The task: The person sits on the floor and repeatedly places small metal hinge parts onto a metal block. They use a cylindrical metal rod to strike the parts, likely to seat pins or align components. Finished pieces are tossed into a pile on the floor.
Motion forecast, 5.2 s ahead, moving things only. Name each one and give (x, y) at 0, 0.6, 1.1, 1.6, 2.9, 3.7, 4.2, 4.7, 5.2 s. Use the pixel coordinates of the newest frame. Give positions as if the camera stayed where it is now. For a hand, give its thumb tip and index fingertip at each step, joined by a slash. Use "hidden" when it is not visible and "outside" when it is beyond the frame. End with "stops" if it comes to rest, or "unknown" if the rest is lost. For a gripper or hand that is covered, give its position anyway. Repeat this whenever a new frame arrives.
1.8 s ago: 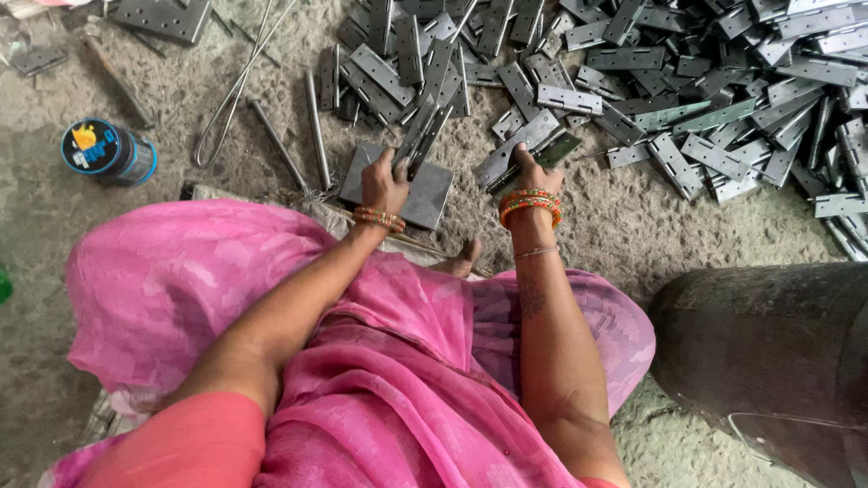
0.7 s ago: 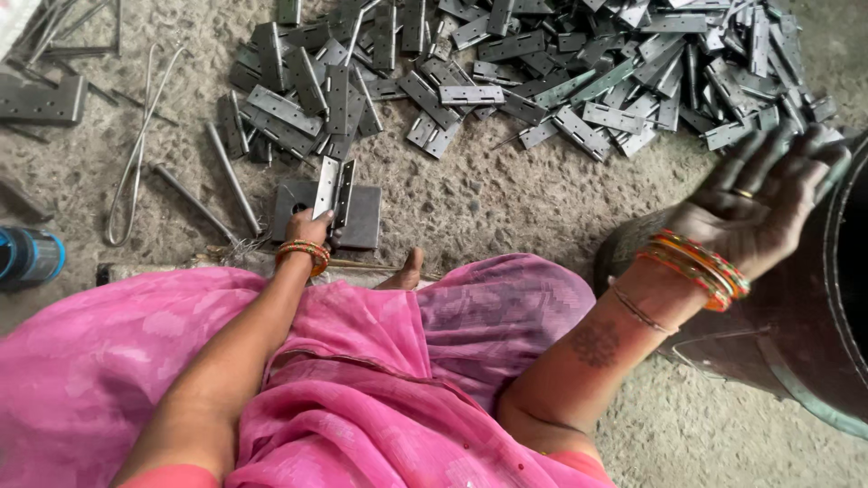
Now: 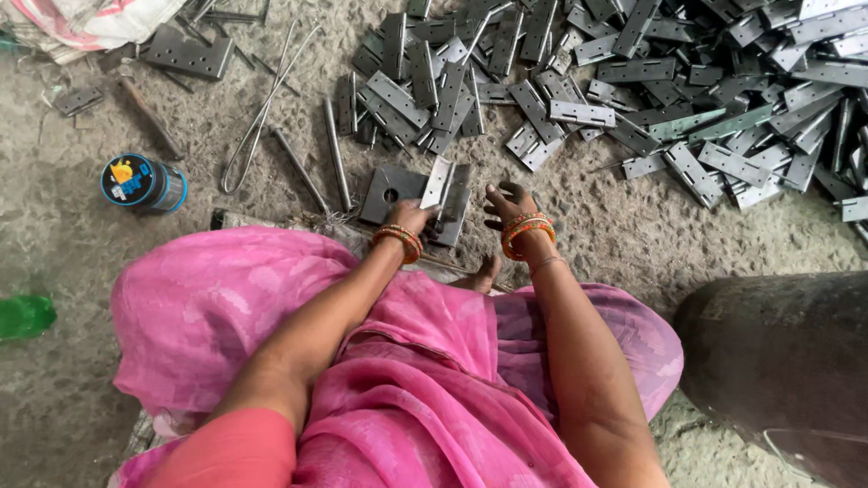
steel butt hinge: (446, 198) (487, 185) (485, 193) (488, 178) (477, 190) (496, 164) (474, 176) (464, 175) (476, 184)
long steel bolt: (300, 171) (300, 171) (300, 171) (300, 171) (301, 162) (302, 156) (308, 12) (441, 157) (332, 10)
left hand: (446, 201)/(444, 206) (460, 192)/(464, 200) (459, 198)/(471, 201) (402, 184)/(405, 187) (333, 201)/(311, 191) (319, 149)/(327, 164) (340, 66)/(343, 66) (430, 183)/(428, 191) (375, 53)/(365, 22)
right hand: (487, 185)/(495, 182) (488, 182)/(488, 179) (490, 189)/(492, 187) (498, 179)/(502, 175) (480, 196)/(480, 190) (491, 162)/(490, 151) (465, 170)/(472, 161) (459, 169)/(462, 166) (458, 170)/(458, 164)

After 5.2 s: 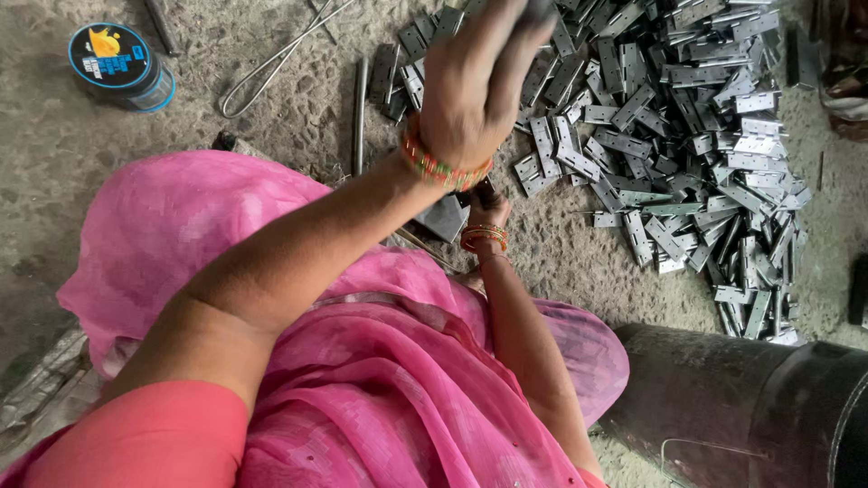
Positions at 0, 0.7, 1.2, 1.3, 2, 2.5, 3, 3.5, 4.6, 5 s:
steel butt hinge: (477, 191) (466, 188) (466, 188) (466, 194) (442, 209) (450, 216) outside hidden hidden hidden
long steel bolt: (534, 14) (531, 39) (402, 131) (345, 105) (346, 115) stops
steel butt hinge: (484, 106) (484, 106) (484, 106) (484, 106) (484, 106) (484, 106) (484, 106) (484, 106) (479, 88) (444, 144)
left hand: (510, 56)/(517, 26) (480, 97)/(486, 51) (391, 145)/(390, 152) (348, 110)/(348, 114) (438, 187)/(430, 182) (441, 193)/(445, 199) (393, 157)/(398, 173) (393, 165)/(394, 181) (451, 118)/(463, 92) (417, 147)/(416, 145)
right hand: (466, 173)/(466, 168) (464, 178)/(468, 176) (467, 179)/(476, 181) (473, 183)/(478, 185) (449, 209)/(448, 206) (463, 214)/(462, 213) outside (588, 194)/(590, 180) (487, 180)/(484, 171) (481, 179)/(478, 171)

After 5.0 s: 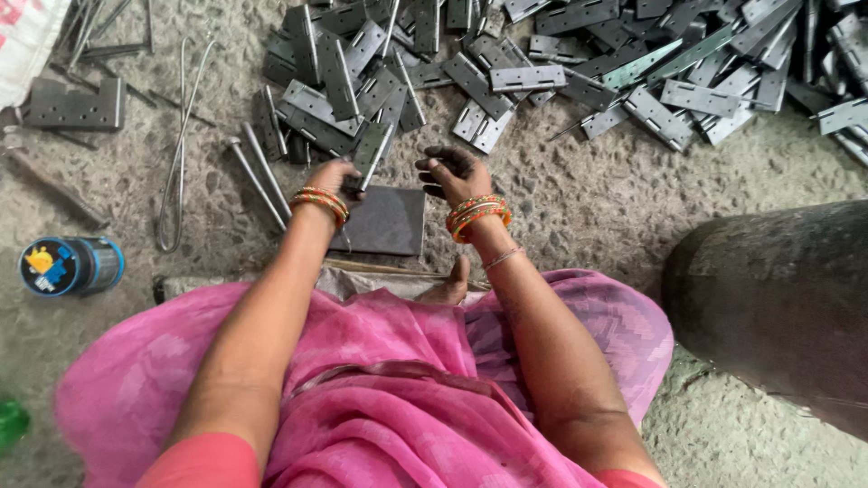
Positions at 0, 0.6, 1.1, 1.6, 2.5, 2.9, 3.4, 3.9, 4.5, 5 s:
long steel bolt: (258, 183) (258, 183) (258, 183) (258, 183) (258, 183) (258, 183) (256, 182) (202, 132) (400, 175) (327, 128)
steel butt hinge: (370, 152) (357, 157) (335, 120) (377, 184) (400, 197) (447, 191) (443, 204) (437, 204) (420, 202) (400, 194)
left hand: (360, 162)/(359, 159) (356, 195)/(345, 182) (346, 164)/(334, 153) (371, 214)/(361, 203) (403, 229)/(391, 221) (340, 182)/(336, 181) (289, 205)/(266, 202) (234, 151)/(243, 147) (368, 181)/(364, 177) (316, 165)/(320, 168)
right hand: (433, 159)/(428, 151) (435, 159)/(430, 152) (435, 162)/(430, 154) (428, 166)/(424, 157) (405, 199)/(412, 200) (438, 190)/(461, 185) (428, 213)/(468, 204) (430, 210)/(449, 190) (413, 219)/(429, 204) (417, 212)/(417, 187)

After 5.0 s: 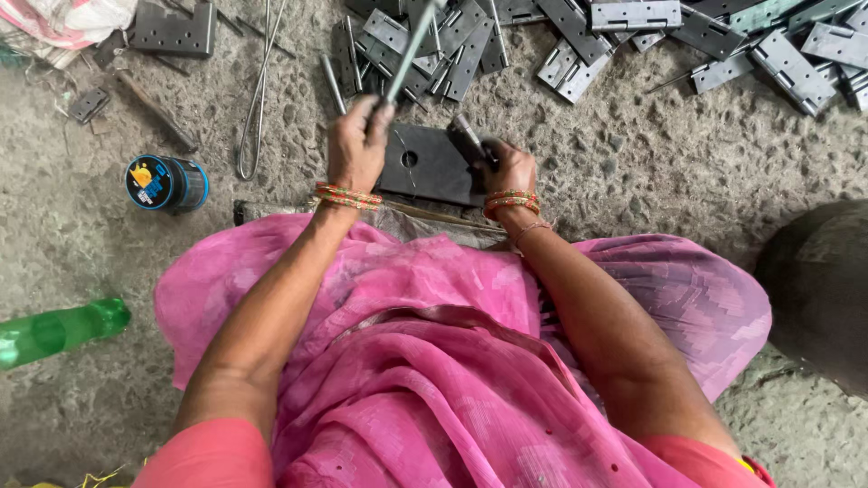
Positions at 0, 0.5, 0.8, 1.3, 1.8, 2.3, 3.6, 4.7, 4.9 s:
long steel bolt: (410, 57) (447, 151) (445, 135) (444, 163) (438, 139) (441, 172) (455, 91) (415, 109) (325, 98)
steel butt hinge: (471, 142) (467, 151) (467, 154) (464, 151) (475, 154) (489, 146) (484, 135) (509, 126) (628, 72)
left hand: (391, 102)/(393, 107) (427, 180)/(419, 183) (426, 158)/(413, 167) (424, 177)/(415, 176) (421, 167)/(410, 173) (414, 190)/(402, 191) (432, 149)/(428, 140) (420, 127)/(419, 131) (347, 99)/(345, 112)
right hand: (483, 166)/(486, 138) (479, 170)/(484, 164) (473, 168)/(482, 161) (485, 167)/(488, 162) (486, 175)/(510, 152) (496, 166)/(524, 151) (470, 134)/(474, 126) (506, 110)/(514, 95) (641, 78)/(659, 48)

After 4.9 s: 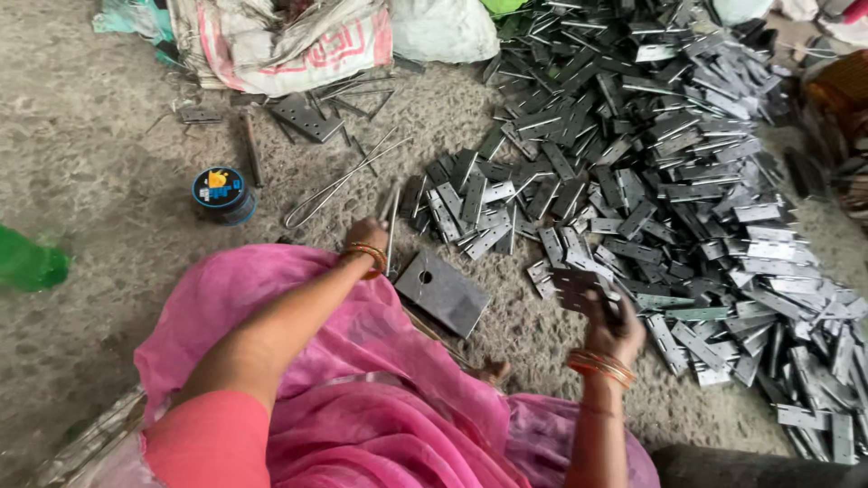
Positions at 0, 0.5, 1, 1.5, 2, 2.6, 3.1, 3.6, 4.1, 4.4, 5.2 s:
long steel bolt: (387, 210) (346, 216) stops
steel butt hinge: (411, 197) (411, 197) (411, 197) (411, 197) (413, 192) (390, 221) (457, 159) (466, 281) (483, 251) (484, 296) (515, 289)
left hand: (389, 220)/(379, 227) (373, 319)/(385, 313) (248, 311)/(251, 307) (187, 277)/(189, 277) (407, 211)/(392, 202) (385, 243)/(373, 240) (435, 181)/(423, 165) (439, 308)/(433, 294) (444, 279)/(438, 260) (450, 324)/(447, 305) (462, 309)/(470, 299)
right hand: (593, 299)/(606, 288) (849, 401)/(863, 396) (780, 387)/(787, 373) (524, 304)/(522, 295) (518, 317)/(515, 311) (499, 310)/(499, 305) (497, 309)/(496, 304) (480, 313)/(479, 308) (481, 312)/(481, 307) (480, 305)/(475, 306) (492, 308)/(492, 288)

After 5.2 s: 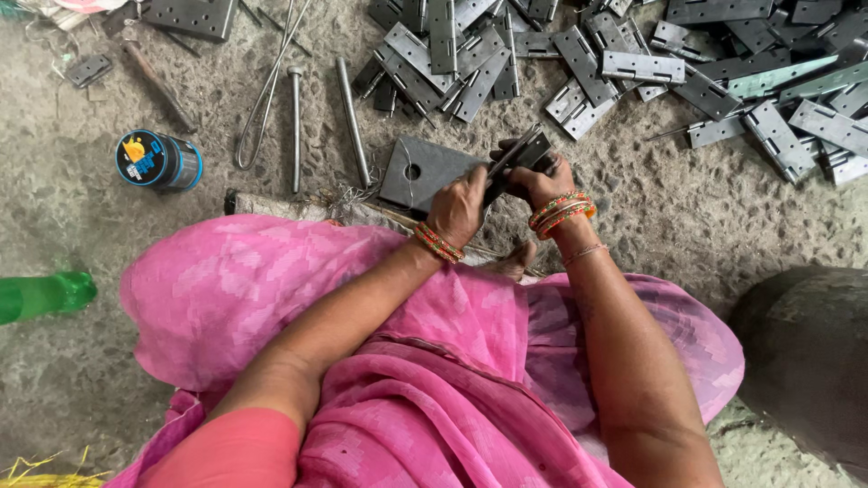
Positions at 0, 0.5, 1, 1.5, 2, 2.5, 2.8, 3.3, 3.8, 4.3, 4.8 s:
long steel bolt: (296, 130) (296, 130) (296, 130) (296, 130) (296, 130) (296, 130) (296, 130) (296, 130) (296, 130) (304, 114) outside
steel butt hinge: (517, 159) (497, 178) (559, 145) (563, 165) stops
steel butt hinge: (418, 57) (418, 57) (418, 57) (421, 68) (390, 99) (346, 109) (322, 10) (451, 169) (509, 156) (481, 170) (470, 169)
left hand: (477, 186)/(483, 171) (473, 192)/(473, 186) (487, 153)/(478, 152) (404, 107)/(414, 42) (376, 125)/(364, 102) (335, 96)/(354, 110) (328, 39)/(342, 18) (441, 179)/(435, 176) (441, 142)/(432, 147) (325, 141)/(309, 142) (263, 52)/(266, 41)
right hand: (512, 174)/(507, 147) (505, 191)/(507, 188) (539, 151)/(539, 145) (544, 171)/(565, 163) (559, 164)/(598, 148) (528, 163)/(535, 148) (527, 164)/(531, 149) (505, 175)/(505, 161) (516, 137)/(528, 130) (513, 182)/(521, 158) (494, 190)/(500, 183)

